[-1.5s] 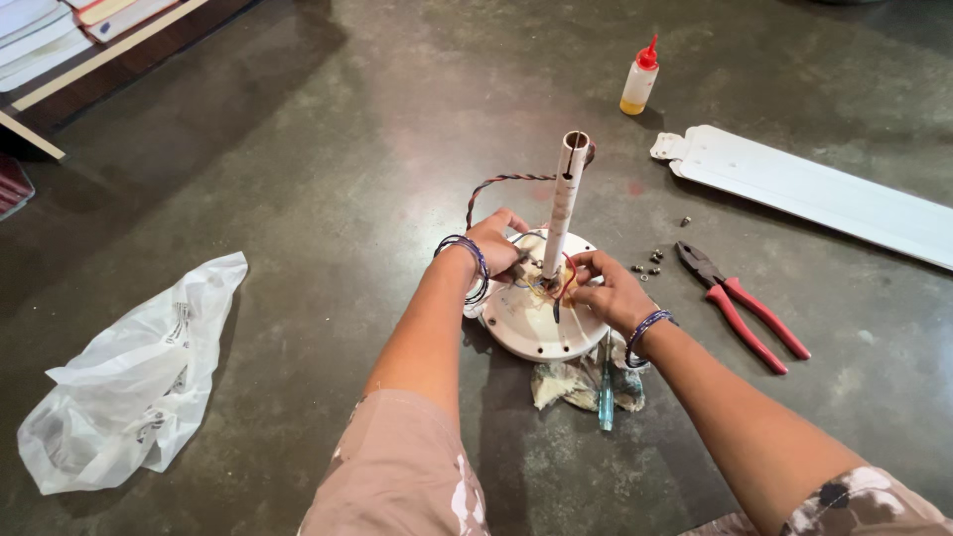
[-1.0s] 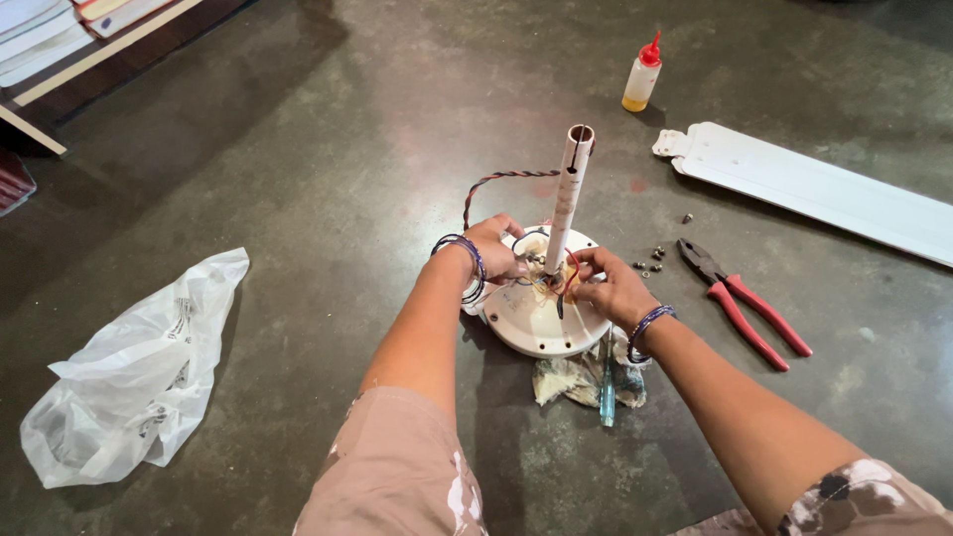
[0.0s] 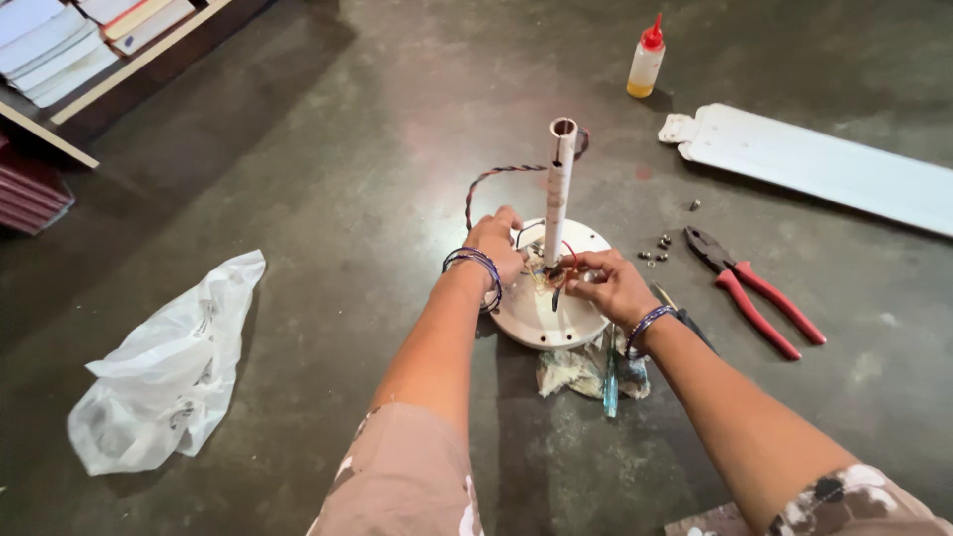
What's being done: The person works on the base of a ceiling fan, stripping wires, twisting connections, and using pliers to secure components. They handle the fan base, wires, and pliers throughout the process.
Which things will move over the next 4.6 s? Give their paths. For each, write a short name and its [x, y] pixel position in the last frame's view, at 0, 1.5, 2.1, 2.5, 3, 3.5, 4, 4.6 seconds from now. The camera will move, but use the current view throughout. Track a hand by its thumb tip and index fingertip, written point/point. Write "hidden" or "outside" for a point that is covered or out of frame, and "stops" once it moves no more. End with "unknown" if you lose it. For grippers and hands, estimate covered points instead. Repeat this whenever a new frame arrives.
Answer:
left hand: [524, 256]/[517, 225] [536, 270]/[521, 261] [528, 269]/[518, 258] [524, 267]/[519, 257] [525, 268]/[517, 264] [529, 278]/[528, 268] [501, 262]/[496, 231] [510, 283]/[500, 240]
right hand: [571, 290]/[564, 264] [570, 291]/[557, 258] [565, 297]/[550, 265] [565, 297]/[562, 263] [566, 295]/[549, 269] [557, 287]/[552, 269] stops

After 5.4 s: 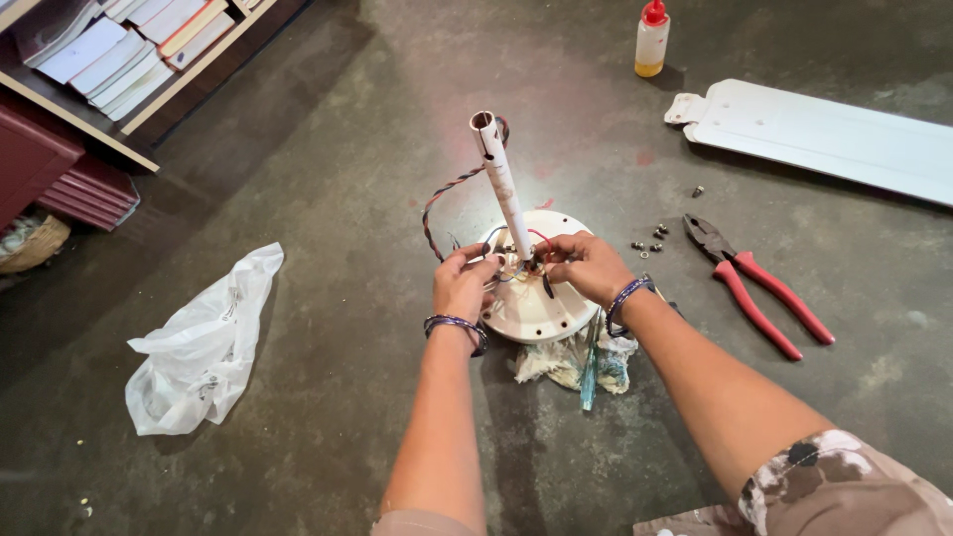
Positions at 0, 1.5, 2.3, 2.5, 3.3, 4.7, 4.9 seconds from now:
left hand: [493, 258]/[488, 250] [517, 278]/[496, 254] [501, 252]/[501, 265] [503, 251]/[506, 262] [509, 282]/[515, 258] [507, 267]/[511, 258] [502, 274]/[504, 261]
right hand: [553, 279]/[538, 257] [555, 276]/[540, 257] [552, 265]/[544, 257] [552, 268]/[545, 258] [534, 286]/[541, 275] [539, 311]/[545, 294] [545, 311]/[547, 289]

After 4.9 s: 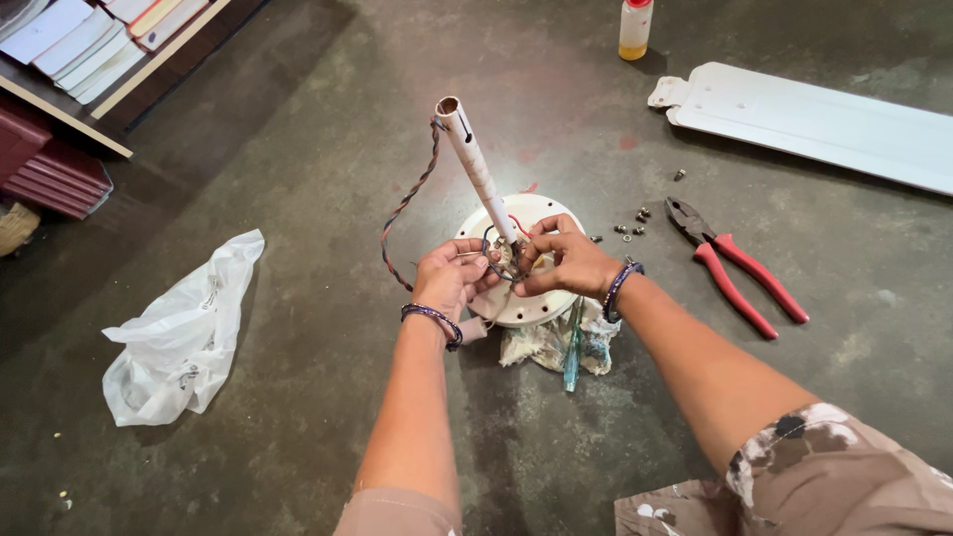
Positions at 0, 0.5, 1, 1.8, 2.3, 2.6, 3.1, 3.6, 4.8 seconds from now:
small white cylindrical capacitor: [472, 329] [474, 326] [478, 331] [494, 345] [509, 347] [510, 347] [516, 344] stops
left hand: [482, 260]/[484, 247] [493, 261]/[485, 249] [493, 269]/[481, 242] [510, 263]/[499, 241] [496, 260]/[496, 251] [494, 251]/[491, 257] [490, 243]/[490, 246] [485, 236]/[497, 240] [488, 256]/[485, 235]
right hand: [524, 297]/[527, 275] [520, 288]/[517, 270] [524, 300]/[521, 275] [537, 274]/[535, 276] [542, 278]/[527, 269] [530, 287]/[524, 269] [522, 263]/[520, 263] [520, 251]/[518, 258] [540, 276]/[527, 261]

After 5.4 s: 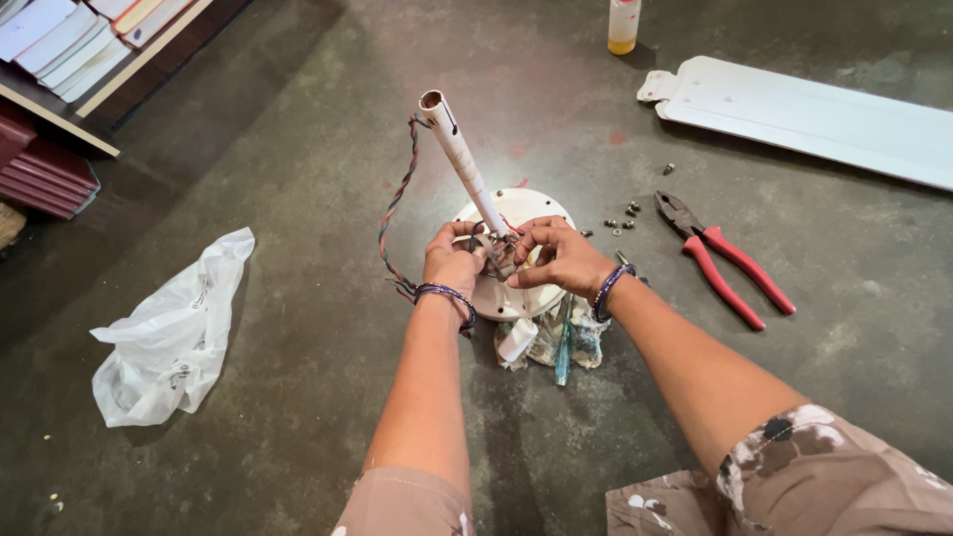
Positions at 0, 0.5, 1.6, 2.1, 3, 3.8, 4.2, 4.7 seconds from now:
left hand: [483, 253]/[479, 230] [487, 248]/[486, 231] [508, 253]/[491, 247] [517, 249]/[488, 239] [483, 257]/[481, 238] [487, 260]/[489, 256] [482, 252]/[487, 249] [488, 261]/[487, 256]
right hand: [513, 286]/[521, 265] [516, 281]/[517, 260] [521, 260]/[524, 267] [527, 257]/[522, 257] [520, 285]/[517, 264] [517, 284]/[520, 245] [512, 278]/[519, 254] [524, 269]/[516, 255]

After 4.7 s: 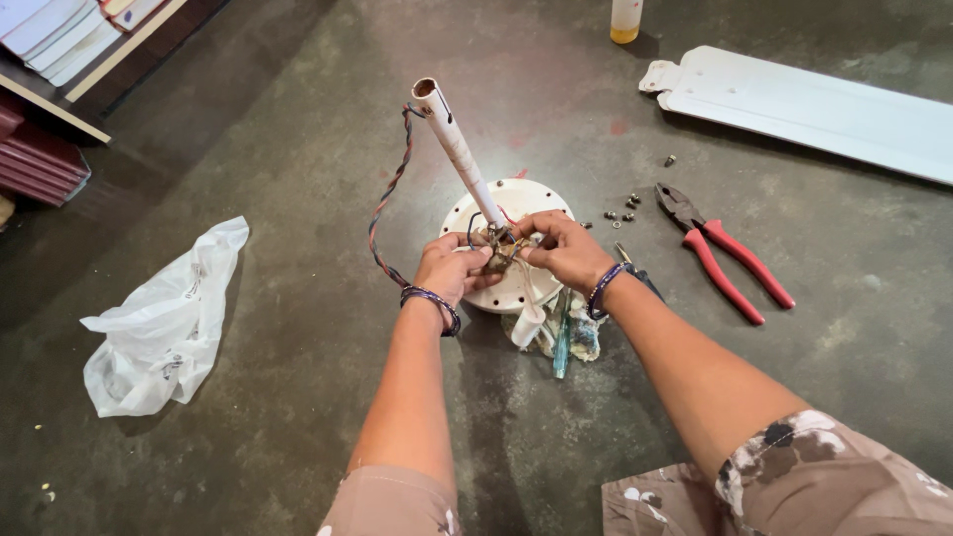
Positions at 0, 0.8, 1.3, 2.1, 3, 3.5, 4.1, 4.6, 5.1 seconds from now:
left hand: [485, 249]/[485, 243] [490, 257]/[484, 245] [487, 238]/[481, 235] [480, 225]/[482, 232] [478, 225]/[475, 234] [478, 229]/[479, 236] stops

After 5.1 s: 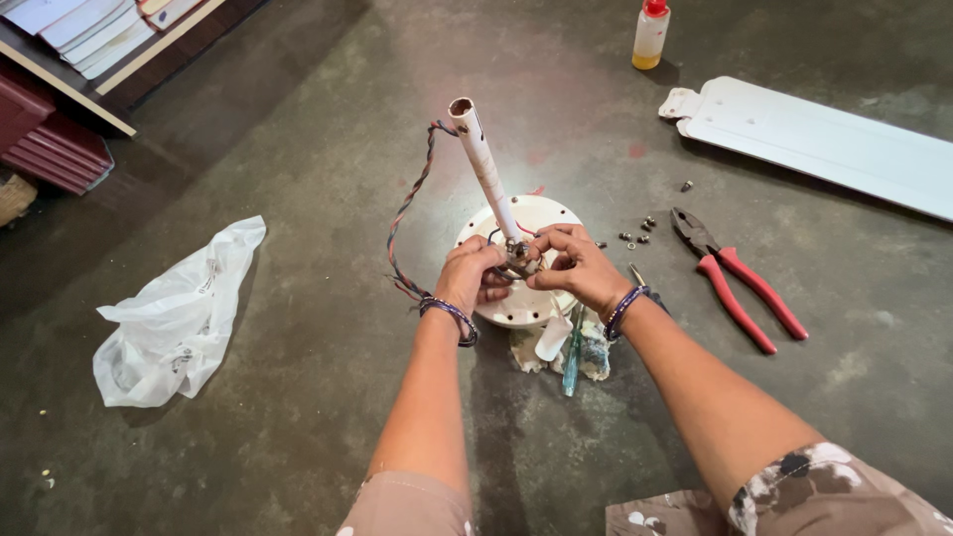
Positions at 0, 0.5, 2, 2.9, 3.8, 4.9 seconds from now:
small white cylindrical capacitor: [552, 339] [560, 336] [531, 349] hidden [514, 351] hidden
left hand: [500, 253]/[502, 259] [496, 253]/[501, 245] [493, 266]/[476, 231] [494, 282]/[465, 244] [589, 312]/[604, 294] [522, 304]/[487, 284]
right hand: [533, 286]/[535, 262] [535, 289]/[541, 266] [565, 281]/[540, 264] [596, 267]/[594, 270] [677, 272]/[673, 275] [641, 302]/[658, 270]

